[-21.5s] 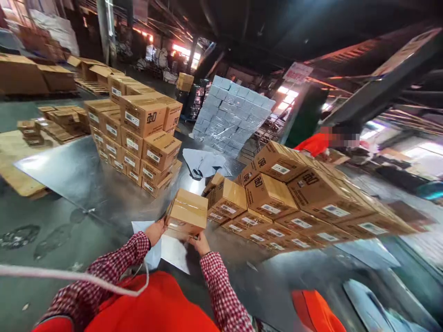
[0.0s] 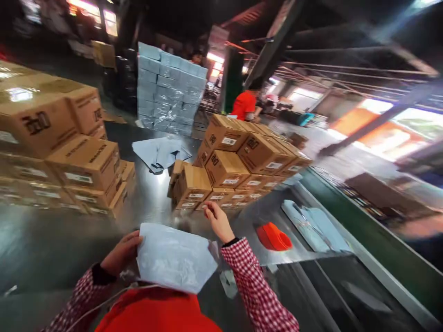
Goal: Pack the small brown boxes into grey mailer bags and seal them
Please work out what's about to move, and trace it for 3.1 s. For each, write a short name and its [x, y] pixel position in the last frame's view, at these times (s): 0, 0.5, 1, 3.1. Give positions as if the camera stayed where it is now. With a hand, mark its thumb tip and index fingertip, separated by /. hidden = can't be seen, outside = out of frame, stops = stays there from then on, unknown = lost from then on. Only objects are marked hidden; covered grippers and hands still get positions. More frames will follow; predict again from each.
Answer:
grey mailer bag: [174, 258] [157, 264] [162, 265] [161, 269]
left hand: [144, 240]/[147, 240] [143, 239]/[137, 233] [143, 240]/[133, 225] [141, 239]/[136, 230]

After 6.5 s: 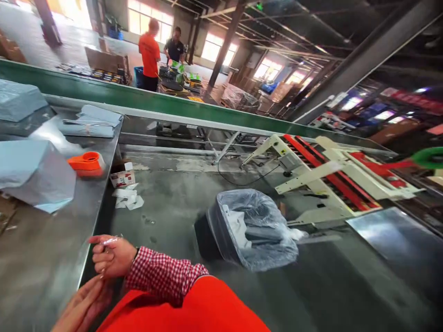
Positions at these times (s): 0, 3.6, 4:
left hand: [105, 284]/[114, 276] outside outside

